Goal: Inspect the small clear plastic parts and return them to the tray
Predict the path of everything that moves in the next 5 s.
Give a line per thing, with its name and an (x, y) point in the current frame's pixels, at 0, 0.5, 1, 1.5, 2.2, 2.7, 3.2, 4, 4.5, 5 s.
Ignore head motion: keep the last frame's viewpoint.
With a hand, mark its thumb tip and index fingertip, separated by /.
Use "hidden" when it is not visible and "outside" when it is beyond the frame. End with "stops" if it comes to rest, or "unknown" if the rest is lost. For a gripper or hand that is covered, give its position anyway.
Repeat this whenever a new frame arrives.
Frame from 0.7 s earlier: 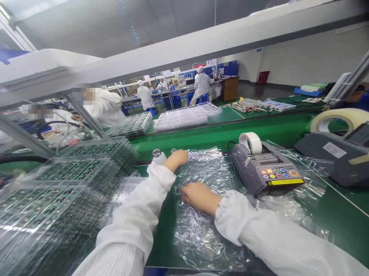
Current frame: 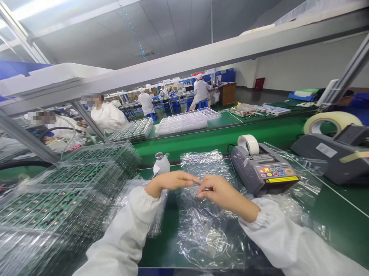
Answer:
small clear plastic part: hidden (211, 223) (205, 218) (202, 224) (211, 229) (202, 229) (204, 229) (207, 228) (208, 229) (210, 232)
left hand: (195, 184)/(203, 182) (208, 236)/(221, 211) (200, 219)/(204, 207) (197, 222)/(202, 211) (207, 225)/(212, 216) (196, 221)/(201, 213) unknown
right hand: (200, 193)/(197, 198) (261, 195)/(248, 186) (304, 194)/(291, 173) (292, 184)/(289, 176) (309, 201)/(287, 176) (284, 199)/(285, 206) (303, 194)/(289, 173) (279, 201)/(276, 203) (303, 194)/(290, 171) (295, 187)/(286, 192)

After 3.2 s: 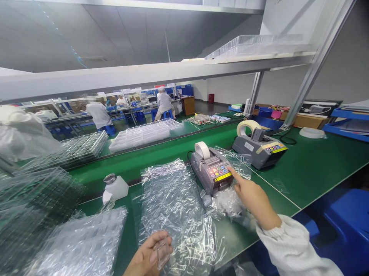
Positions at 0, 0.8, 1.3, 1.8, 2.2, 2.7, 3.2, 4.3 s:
small clear plastic part: (161, 254) (165, 252) (166, 252) (167, 256) (165, 258) (179, 233) (179, 239) (154, 156)
short strip of clear tape: hidden hidden hidden hidden (226, 185) (195, 237) (188, 235) hidden
right hand: (240, 184)/(231, 170) (228, 195)/(227, 197) (240, 184)/(231, 168) (234, 180)/(231, 186) (228, 187)/(233, 193) (194, 231)/(200, 243) (186, 239)/(194, 251) (219, 210)/(219, 208)

